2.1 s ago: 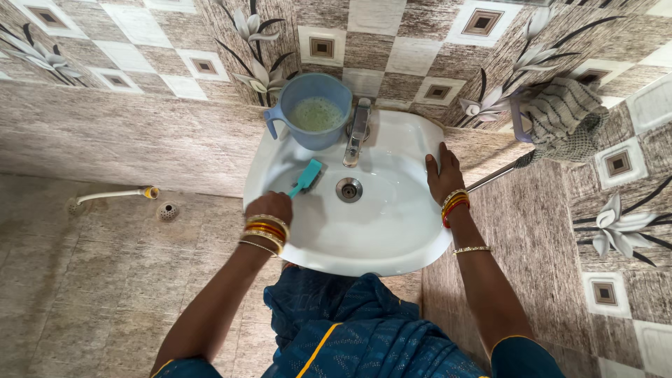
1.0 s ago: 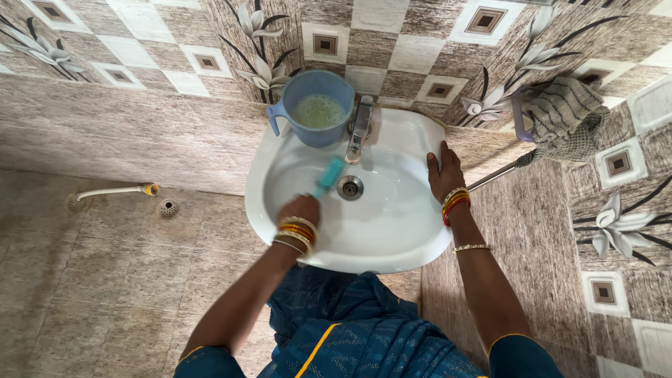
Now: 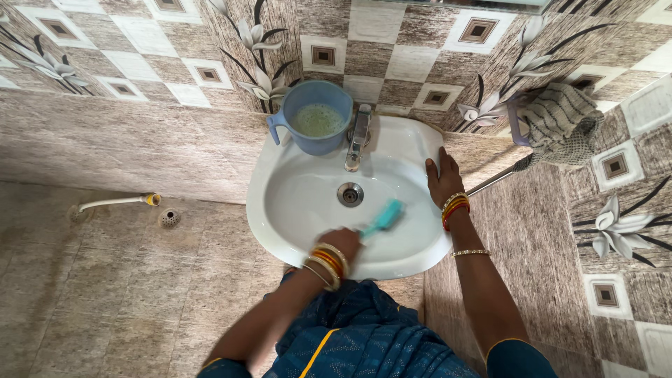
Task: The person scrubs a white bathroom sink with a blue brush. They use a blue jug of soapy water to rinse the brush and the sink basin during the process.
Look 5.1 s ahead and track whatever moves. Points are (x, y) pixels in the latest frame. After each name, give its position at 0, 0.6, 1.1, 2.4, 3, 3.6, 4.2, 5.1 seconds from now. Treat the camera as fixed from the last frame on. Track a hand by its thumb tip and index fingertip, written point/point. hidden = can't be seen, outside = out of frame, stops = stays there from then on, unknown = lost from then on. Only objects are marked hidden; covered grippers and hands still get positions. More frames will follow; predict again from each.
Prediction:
turquoise scrub brush: (378, 224) (373, 219) (370, 214) (318, 191) (318, 190) (325, 189) (319, 191) (392, 216)
left hand: (360, 248)/(352, 241) (352, 236)/(346, 233) (350, 231)/(347, 229) (305, 211)/(301, 213) (305, 208)/(302, 215) (308, 209)/(304, 212) (304, 206)/(301, 209) (365, 235)/(367, 225)

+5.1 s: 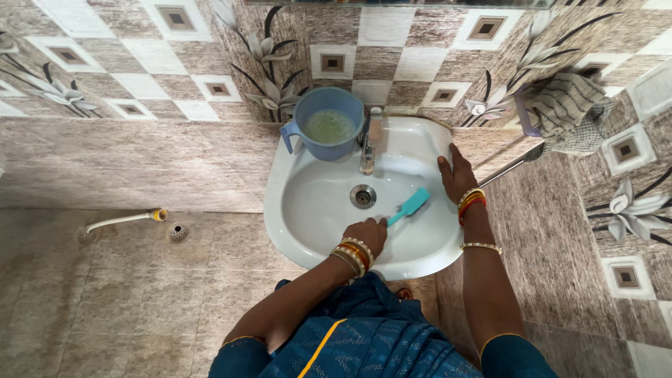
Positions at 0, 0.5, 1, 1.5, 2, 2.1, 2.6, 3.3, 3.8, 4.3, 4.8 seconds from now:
turquoise scrub brush: (403, 212) (402, 208) (370, 204) (337, 195) (334, 192) (338, 194) (332, 193) (335, 193) (375, 196) (323, 192) (385, 216)
left hand: (377, 233)/(379, 223) (381, 227)/(378, 221) (353, 219)/(350, 219) (321, 214)/(317, 212) (321, 214)/(312, 212) (322, 209)/(317, 211) (319, 212)/(313, 218) (324, 215)/(314, 214) (362, 218)/(354, 218) (310, 211)/(306, 215) (362, 236)/(358, 230)

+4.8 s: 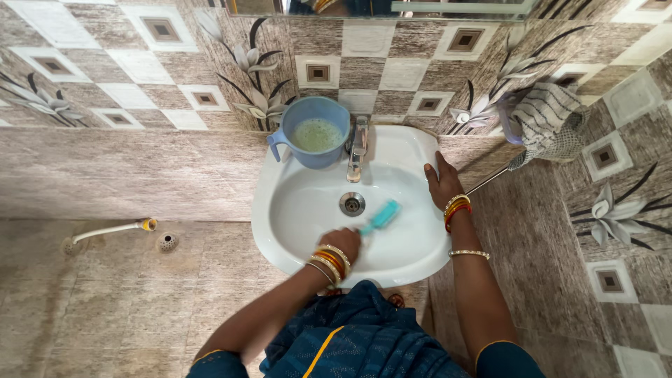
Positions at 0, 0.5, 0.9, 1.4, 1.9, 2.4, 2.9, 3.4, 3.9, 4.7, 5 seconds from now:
turquoise scrub brush: (374, 224) (362, 226) (347, 207) (350, 203) (352, 203) (349, 202) (348, 202) (348, 201) (356, 199) (368, 198) (367, 217)
left hand: (351, 243)/(346, 238) (344, 245)/(336, 239) (336, 226)/(327, 226) (338, 223)/(328, 222) (340, 221)/(330, 220) (338, 222)/(328, 221) (337, 223)/(327, 221) (337, 222)/(326, 222) (343, 217)/(335, 218) (349, 217)/(346, 219) (348, 232)/(343, 228)
right hand: (427, 167)/(440, 154) (439, 172)/(444, 161) (444, 202)/(445, 189) (433, 173)/(440, 168) (428, 171)/(439, 162) (428, 176)/(438, 166) (543, 237)/(532, 233) (556, 263)/(549, 255) (478, 225)/(483, 211) (425, 171)/(438, 155) (424, 171)/(438, 155)

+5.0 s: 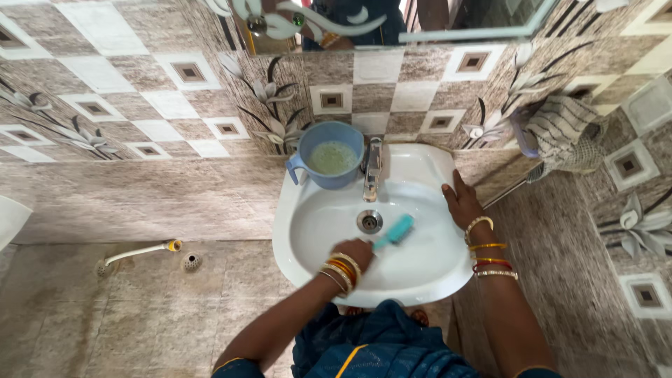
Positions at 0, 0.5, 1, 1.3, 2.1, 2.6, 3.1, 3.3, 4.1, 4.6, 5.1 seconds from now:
turquoise scrub brush: (388, 237) (380, 228) (376, 222) (390, 234) (369, 230) (406, 233) (415, 237) (348, 216) (323, 218) (389, 221) (393, 218)
left hand: (370, 253)/(365, 249) (367, 250)/(357, 247) (364, 242)/(354, 239) (373, 254)/(363, 251) (349, 240)/(348, 241) (379, 255)/(376, 248) (391, 258)/(388, 247) (337, 228)/(333, 226) (317, 238)/(310, 237) (375, 241)/(371, 243) (376, 243)/(371, 244)

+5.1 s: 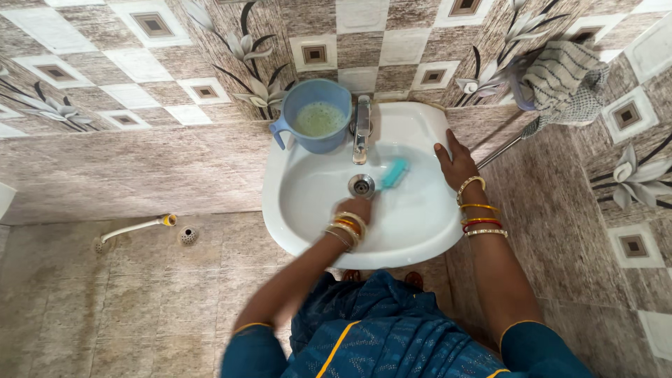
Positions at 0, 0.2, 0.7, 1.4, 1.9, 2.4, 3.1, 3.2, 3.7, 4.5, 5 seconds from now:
turquoise scrub brush: (385, 183) (383, 194) (397, 207) (319, 198) (375, 218) (408, 224) (338, 183) (323, 185) (337, 184) (328, 181) (313, 179)
left hand: (368, 209)/(363, 210) (367, 215)/(373, 207) (375, 226)/(382, 214) (314, 219)/(313, 208) (357, 241)/(370, 225) (384, 245)/(391, 228) (329, 197)/(324, 201) (312, 204)/(313, 194) (328, 201)/(324, 201) (320, 193)/(314, 197) (304, 190)/(297, 198)

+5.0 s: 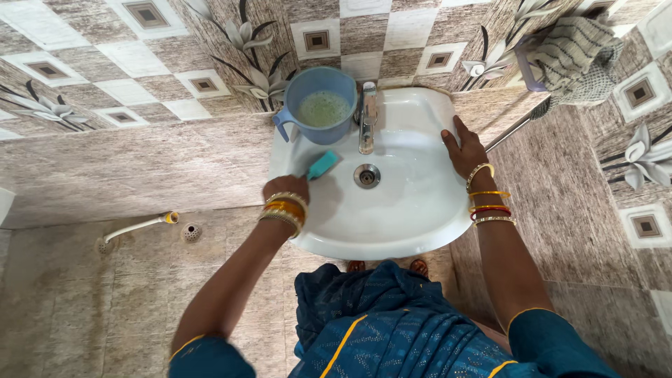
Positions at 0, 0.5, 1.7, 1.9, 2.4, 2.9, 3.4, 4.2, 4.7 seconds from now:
turquoise scrub brush: (313, 173) (363, 184) (402, 192) (388, 187) (406, 189) (382, 145) (374, 153) (420, 154) (414, 162)
left hand: (304, 185)/(298, 193) (350, 208)/(348, 206) (391, 214)/(391, 202) (385, 214)/(379, 194) (358, 199)/(355, 192) (287, 169)/(266, 156) (287, 167)/(267, 155) (288, 159)/(268, 146) (288, 159)/(268, 146)
right hand: (443, 133)/(457, 118) (442, 133)/(456, 118) (447, 142)/(457, 132) (401, 208)/(397, 208) (416, 214)/(414, 181) (411, 153)/(399, 143) (385, 155)/(394, 154) (425, 153)/(448, 152) (412, 159)/(430, 158)

